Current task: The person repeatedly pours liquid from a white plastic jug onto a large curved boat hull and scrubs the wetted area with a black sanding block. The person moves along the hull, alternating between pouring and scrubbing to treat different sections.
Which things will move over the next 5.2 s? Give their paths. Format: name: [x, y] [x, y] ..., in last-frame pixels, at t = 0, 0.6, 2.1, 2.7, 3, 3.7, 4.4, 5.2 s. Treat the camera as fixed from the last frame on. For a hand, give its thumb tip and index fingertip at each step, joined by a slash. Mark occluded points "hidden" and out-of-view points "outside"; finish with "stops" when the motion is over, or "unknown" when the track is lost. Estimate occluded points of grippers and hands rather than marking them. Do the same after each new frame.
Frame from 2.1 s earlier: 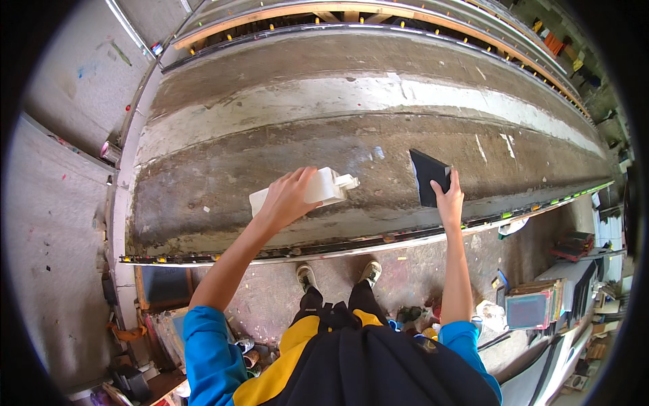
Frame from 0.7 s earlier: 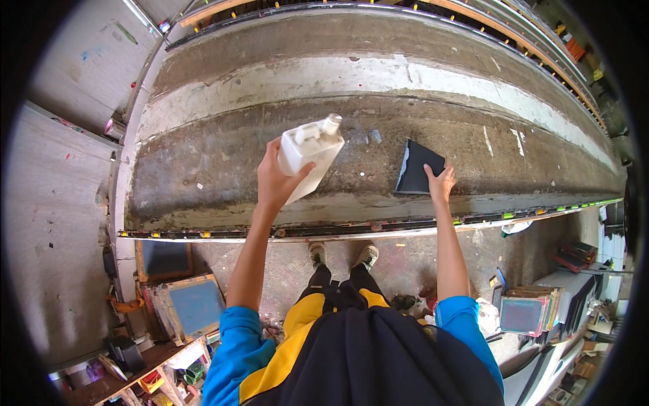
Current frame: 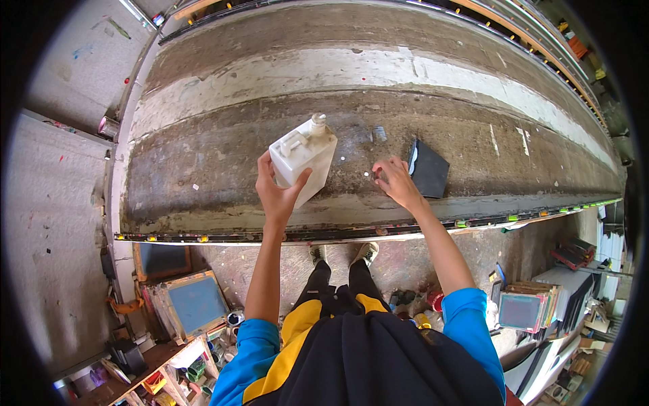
white plastic jug: [305, 158] [329, 163] [296, 176] [322, 159] [333, 154] [245, 155] [236, 165] [239, 165]
flat black sanding block: [429, 170] [429, 170] [425, 158] [445, 167] [446, 172] [351, 163] [320, 170] [325, 185]
left hand: [310, 169]/[279, 151] [330, 177]/[302, 151] [314, 181]/[304, 149] [340, 166]/[353, 147] [351, 158]/[365, 142] [250, 163]/[221, 147] [239, 174]/[212, 159] [243, 174]/[216, 161]
right hand: [379, 182]/[377, 170] [417, 198]/[422, 187] [423, 162]/[449, 148] [444, 172]/[463, 160] [447, 177]/[468, 163] [368, 187]/[358, 165] [342, 178]/[326, 163] [352, 190]/[329, 181]

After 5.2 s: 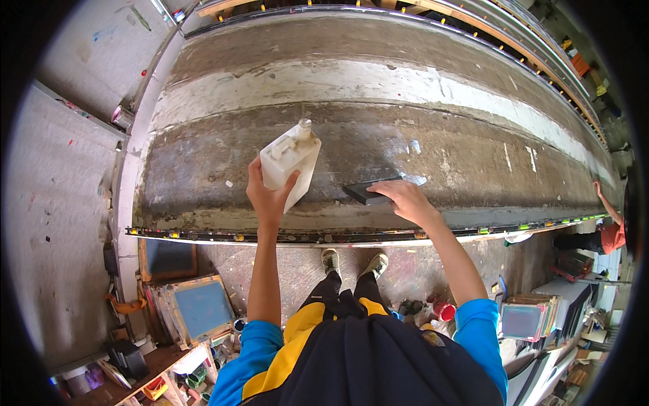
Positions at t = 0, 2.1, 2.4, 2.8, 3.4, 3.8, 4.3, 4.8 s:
white plastic jug: [292, 162] [326, 162] [333, 156] [363, 160] [341, 164] [341, 147] [340, 137] [343, 139]
flat black sanding block: [369, 191] [416, 156] [398, 167] [468, 170] [390, 175] [460, 155] [420, 172] [418, 179]
left hand: [296, 172]/[267, 156] [329, 172]/[299, 152] [339, 167]/[308, 147] [369, 171]/[337, 153] [350, 171]/[316, 164] [348, 155]/[315, 145] [348, 146]/[315, 132] [351, 148]/[319, 134]
right hand: [392, 197]/[373, 187] [428, 174]/[434, 167] [404, 177]/[412, 161] [470, 167]/[480, 154] [396, 177]/[401, 157] [460, 150]/[470, 143] [432, 186]/[426, 174] [436, 189]/[429, 175]

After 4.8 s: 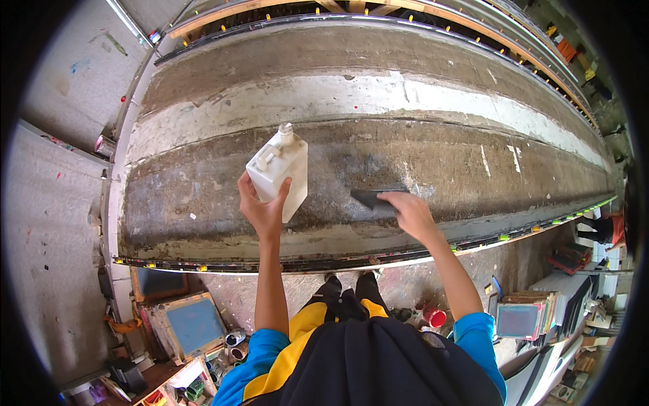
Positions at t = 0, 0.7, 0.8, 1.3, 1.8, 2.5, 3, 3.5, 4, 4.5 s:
white plastic jug: [280, 171] [297, 173] [301, 173] [284, 175] [283, 180] [290, 177] [298, 175] [309, 179] [299, 163] [304, 146]
flat black sanding block: [375, 198] [430, 173] [432, 172] [369, 185] [362, 190] [370, 194] [370, 190] [387, 143] [396, 161] [419, 150]
left hand: [288, 179]/[256, 168] [306, 181]/[274, 168] [307, 180]/[276, 168] [294, 182]/[261, 172] [292, 188]/[259, 178] [299, 186]/[264, 174] [307, 184]/[273, 174] [314, 187]/[281, 175] [315, 166]/[294, 140] [327, 147]/[325, 125]
right hand: [396, 207]/[387, 193] [431, 174]/[444, 169] [433, 173]/[447, 162] [381, 199]/[374, 179] [381, 199]/[366, 184] [394, 205]/[375, 195] [381, 198]/[375, 179] [393, 160]/[394, 149] [396, 168]/[408, 154] [422, 154]/[432, 146]

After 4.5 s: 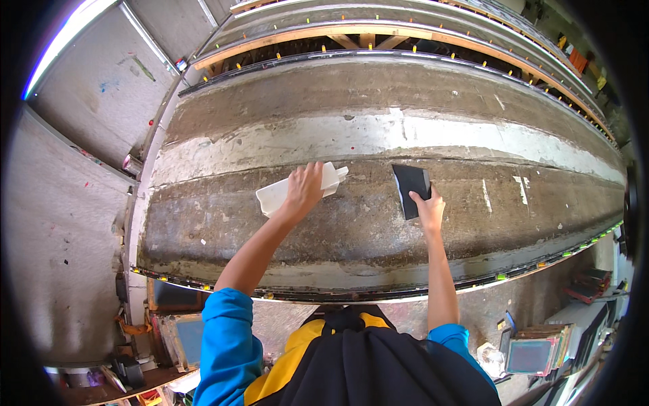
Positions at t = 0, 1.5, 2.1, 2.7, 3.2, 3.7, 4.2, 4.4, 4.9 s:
white plastic jug: [299, 188] [215, 185] [217, 186] [227, 180] [260, 176] [270, 181] [282, 174] [290, 174] [290, 174]
flat black sanding block: [411, 189] [290, 183] [301, 177] [388, 178] [382, 179] [355, 175] [421, 183] [443, 178] [399, 169]
left hand: [321, 189]/[318, 168] [220, 189]/[199, 184] [222, 190]/[201, 185] [231, 184]/[210, 180] [264, 182]/[241, 172] [274, 187]/[249, 179] [287, 180]/[262, 171] stops
right hand: [413, 193]/[424, 184] [304, 187]/[304, 178] [303, 174]/[316, 164] [390, 172]/[399, 163] [383, 175]/[393, 170] [358, 171]/[366, 165] [425, 179]/[437, 174] [446, 177]/[454, 169] [406, 183]/[409, 174]

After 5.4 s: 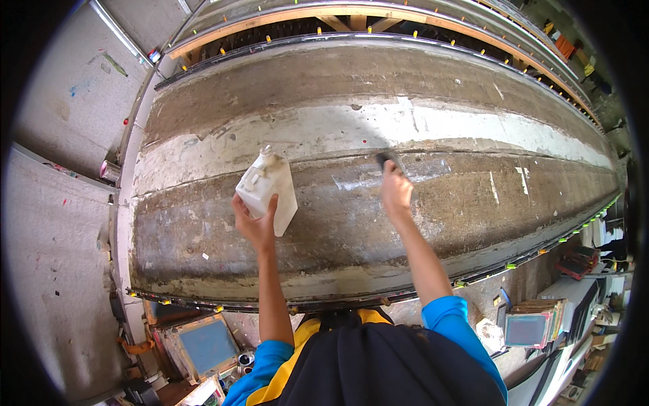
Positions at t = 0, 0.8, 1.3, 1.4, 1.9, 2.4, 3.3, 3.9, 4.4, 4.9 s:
white plastic jug: [268, 189] [239, 194] [199, 208] [200, 207] [190, 217] [185, 219] [188, 218] [189, 220] [211, 207] [261, 196]
flat black sanding block: [386, 162] [356, 161] [342, 155] [336, 161] [260, 179] [240, 188] [265, 184] [260, 182] [342, 176] [423, 178]
left hand: [275, 195]/[245, 188] [247, 199]/[219, 194] [206, 212]/[182, 211] [206, 211]/[182, 211] [196, 222]/[173, 224] [190, 224]/[169, 226] [194, 222]/[171, 223] [196, 224]/[172, 225] [217, 214]/[192, 211] [268, 204]/[238, 194]
right hand: [391, 174]/[394, 167] [362, 175]/[367, 165] [340, 168]/[347, 159] [339, 175]/[343, 167] [273, 187]/[270, 177] [247, 186]/[252, 170] [284, 193]/[270, 187] [263, 176]/[274, 158] [340, 174]/[354, 154] [426, 175]/[443, 156]

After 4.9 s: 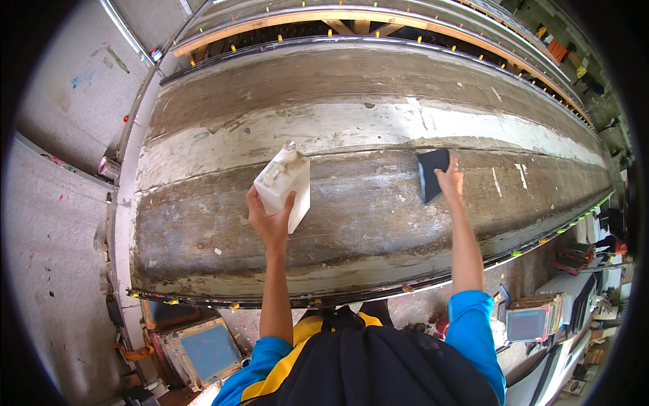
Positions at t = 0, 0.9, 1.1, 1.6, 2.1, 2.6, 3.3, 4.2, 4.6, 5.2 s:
white plastic jug: [285, 185] [347, 192] [343, 185] [326, 175] [357, 167] [342, 177] [331, 186] [339, 184] [341, 188] [333, 187]
flat black sanding block: [433, 174] [454, 166] [455, 153] [422, 166] [409, 175] [408, 162] [402, 182] [396, 184] [396, 186] [383, 178]
left hand: [293, 193]/[262, 183] [353, 198]/[322, 193] [348, 193]/[317, 186] [334, 183]/[302, 174] [362, 175]/[334, 162] [351, 183]/[319, 173] [340, 194]/[308, 185] [349, 193]/[316, 185] [349, 195]/[318, 186] [341, 193]/[308, 185]
right hand: [435, 170]/[451, 153] [458, 163]/[464, 149] [447, 164]/[450, 157] [430, 164]/[438, 148] [419, 174]/[426, 157] [428, 172]/[419, 155] [417, 190]/[404, 181] [400, 183]/[404, 171] [400, 185]/[412, 171] [393, 192]/[394, 174]

